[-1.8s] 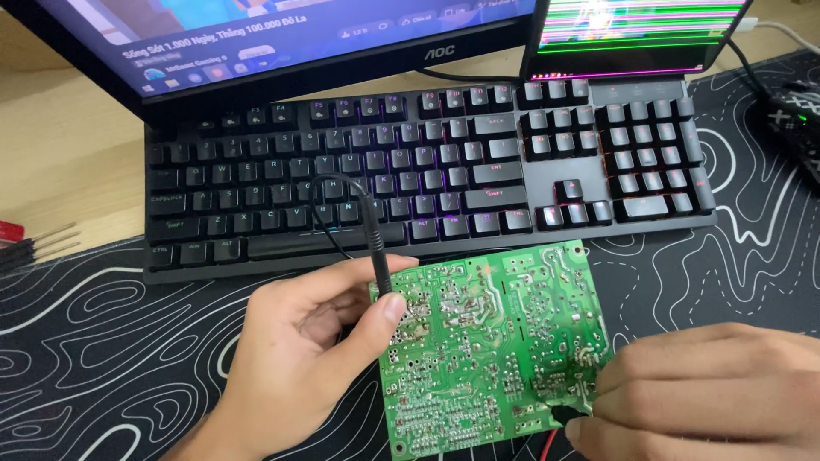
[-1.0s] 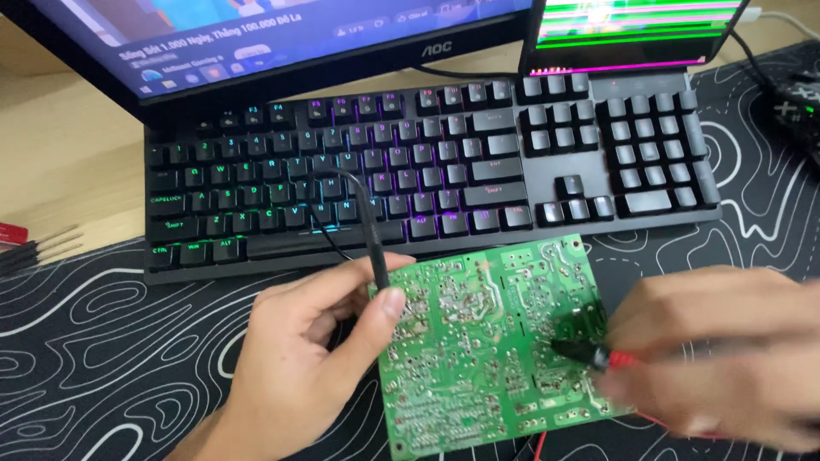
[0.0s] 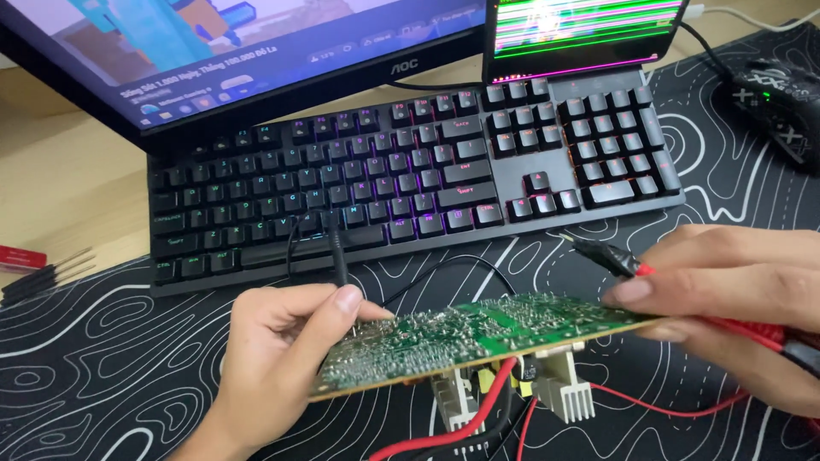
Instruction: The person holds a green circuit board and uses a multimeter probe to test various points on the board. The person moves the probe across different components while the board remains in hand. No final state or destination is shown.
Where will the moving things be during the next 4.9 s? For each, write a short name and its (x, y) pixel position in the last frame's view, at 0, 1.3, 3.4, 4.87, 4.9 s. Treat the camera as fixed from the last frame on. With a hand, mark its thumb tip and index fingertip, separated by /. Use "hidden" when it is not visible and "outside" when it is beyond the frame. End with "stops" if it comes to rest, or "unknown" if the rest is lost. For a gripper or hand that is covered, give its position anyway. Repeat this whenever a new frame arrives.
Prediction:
green circuit board: (480, 338) (456, 375) (454, 342) (463, 342) (463, 342)
black multimeter probe: (340, 264) (340, 290) (315, 284) (312, 292) (312, 292)
red multimeter probe: (698, 305) (597, 406) hidden (643, 313) (643, 313)
left hand: (355, 294)/(392, 323) (372, 319)/(392, 286) (369, 301)/(385, 276) stops
right hand: (653, 336)/(618, 286) (600, 449)/(570, 447) (547, 446)/(573, 441) (604, 336)/(600, 329) (604, 336)/(600, 327)

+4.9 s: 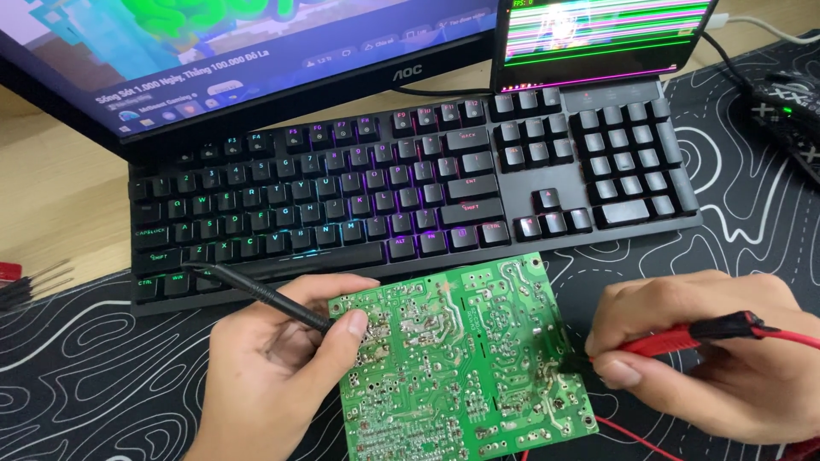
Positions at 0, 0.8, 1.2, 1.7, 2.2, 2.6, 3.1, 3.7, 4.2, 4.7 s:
green circuit board: (456, 365) (456, 366) (454, 366) (452, 368) (444, 359) (449, 359) (450, 358) (446, 357) stops
red multimeter probe: (647, 344) (642, 342) (663, 330) (666, 384) (666, 331) (668, 350) (673, 359) (673, 423) (654, 363) (667, 352)
left hand: (364, 318)/(379, 293) (363, 320)/(377, 294) (361, 319)/(376, 294) (359, 319)/(374, 294) (354, 310)/(367, 286) (356, 310)/(368, 284) stops
right hand: (605, 367)/(601, 357) (598, 354)/(593, 353) (615, 341)/(609, 349) (595, 377)/(601, 377) (613, 351)/(625, 357) (615, 358)/(630, 364) (617, 364)/(625, 370) (592, 393)/(608, 403) (598, 377)/(610, 378) (620, 367)/(620, 373)

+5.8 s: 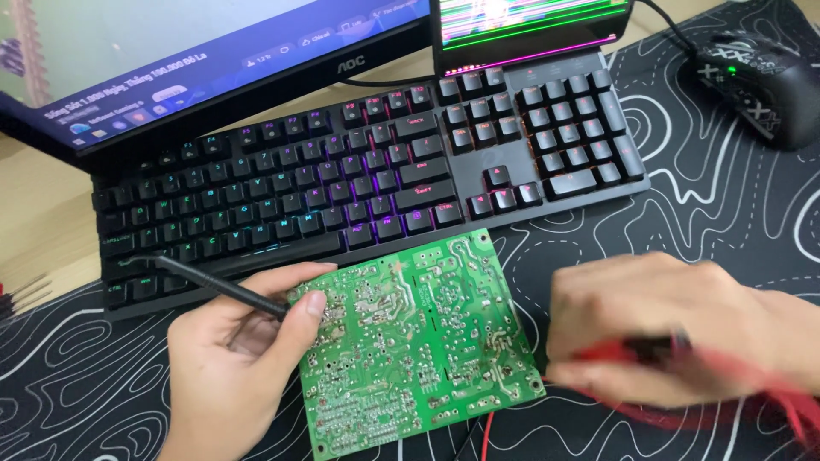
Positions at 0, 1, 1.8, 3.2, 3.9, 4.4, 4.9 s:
black multimeter probe: (258, 301) (277, 299) (279, 303) (260, 290) stops
red multimeter probe: (605, 352) hidden (612, 377) (585, 312) (590, 330) (601, 275) (579, 278)
left hand: (320, 302)/(328, 275) (336, 305)/(349, 279) (336, 309)/(355, 283) (309, 299)/(347, 279) (306, 298)/(344, 278) (309, 298)/(343, 276) (316, 294)/(351, 272)
right hand: (558, 378)/(565, 378) (527, 421)/(547, 410) (546, 388)/(564, 378) (541, 344)/(549, 337) (543, 358)/(543, 357) (562, 313)/(553, 301) (560, 288)/(546, 303)

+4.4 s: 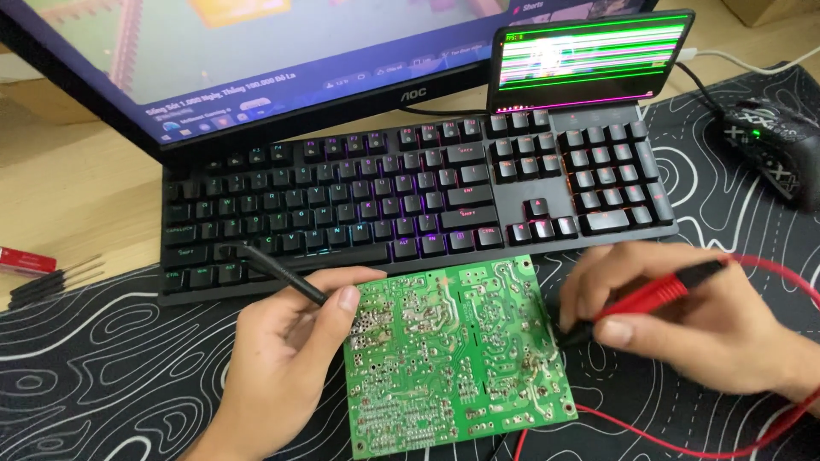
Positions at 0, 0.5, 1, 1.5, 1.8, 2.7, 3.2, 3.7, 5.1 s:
red multimeter probe: (637, 302) (611, 305) (597, 323) (596, 325) (597, 325) (591, 374) (578, 423) (558, 420) hidden
right hand: (598, 334)/(588, 323) (593, 312)/(575, 327) (577, 343)/(557, 348) (576, 344)/(557, 353) (573, 343)/(558, 354) (578, 398)/(547, 387) (554, 418)/(547, 409) (572, 422)/(575, 430) (549, 434)/(543, 447)

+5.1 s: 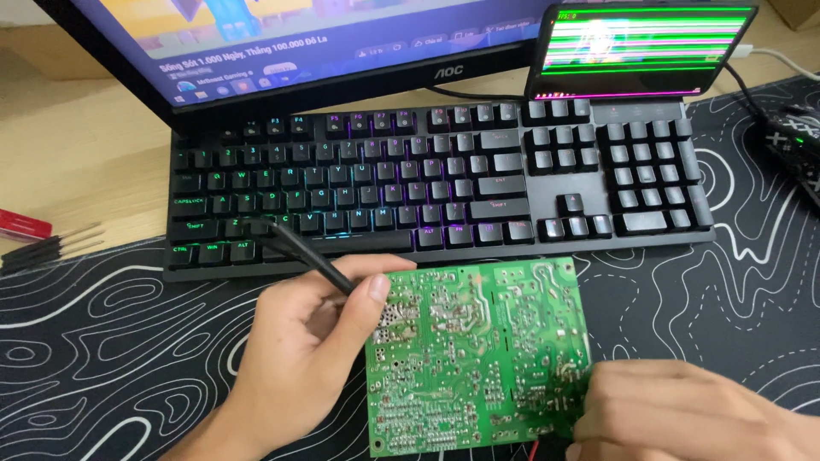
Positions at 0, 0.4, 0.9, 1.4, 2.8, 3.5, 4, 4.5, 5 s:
black multimeter probe: (331, 273) (337, 271) (330, 269) (361, 263) (385, 261) (384, 258) (386, 259) (383, 264) (381, 255)
red multimeter probe: hidden hidden (591, 445) outside outside (619, 405) (611, 433) outside (619, 362)
left hand: (382, 288)/(415, 276) (387, 286)/(421, 273) (384, 285)/(418, 275) (385, 293)/(415, 270) (394, 299)/(416, 270) (395, 295)/(417, 267) (398, 303)/(418, 270) (394, 302)/(416, 269) (394, 295)/(416, 267)
right hand: (587, 456)/outside (581, 456)/outside outside/(602, 455) outside/(612, 454) (532, 453)/(551, 438) (568, 421)/(563, 406) (532, 453)/(550, 438) (553, 442)/(568, 433) (573, 401)/(586, 364)

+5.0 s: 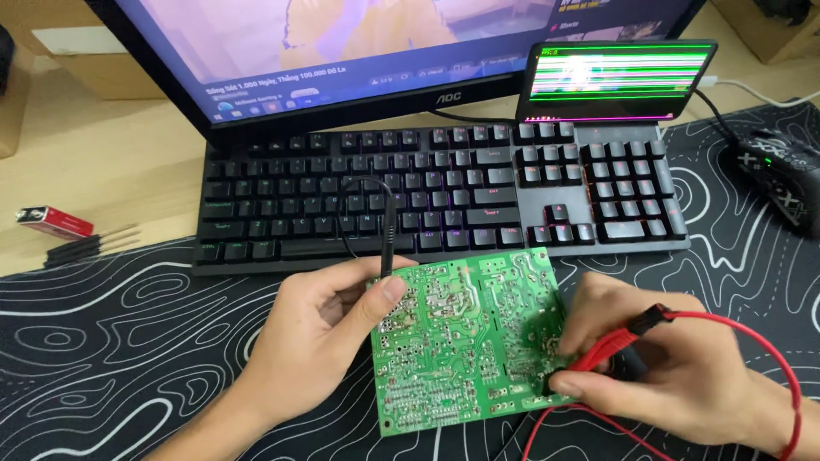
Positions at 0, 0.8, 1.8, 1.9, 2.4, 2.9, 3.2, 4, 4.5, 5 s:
green circuit board: (469, 341) (473, 346) (473, 348) (473, 350) (473, 352) (475, 353) (475, 351) (478, 347) (480, 353) (486, 352)
black multimeter probe: (387, 256) (388, 265) (389, 269) (390, 269) stops
red multimeter probe: (600, 351) (627, 373) (605, 403) (599, 410) (591, 418) (591, 429) (578, 438) (610, 416) (633, 401) (624, 332)
left hand: (398, 290)/(419, 269) (399, 299)/(420, 276) (400, 299)/(421, 276) (401, 300)/(422, 277) (401, 302)/(420, 279) (402, 304)/(421, 281) (400, 302)/(421, 279) (403, 298)/(423, 277) (405, 304)/(425, 281) (407, 304)/(427, 283)
right hand: (559, 388)/(571, 354) (633, 346)/(599, 377) (555, 411)/(547, 388) (547, 412)/(541, 389) (542, 413)/(535, 386) (544, 426)/(540, 395) (573, 427)/(532, 390) (525, 411)/(517, 380) (576, 408)/(574, 388) (618, 344)/(586, 317)

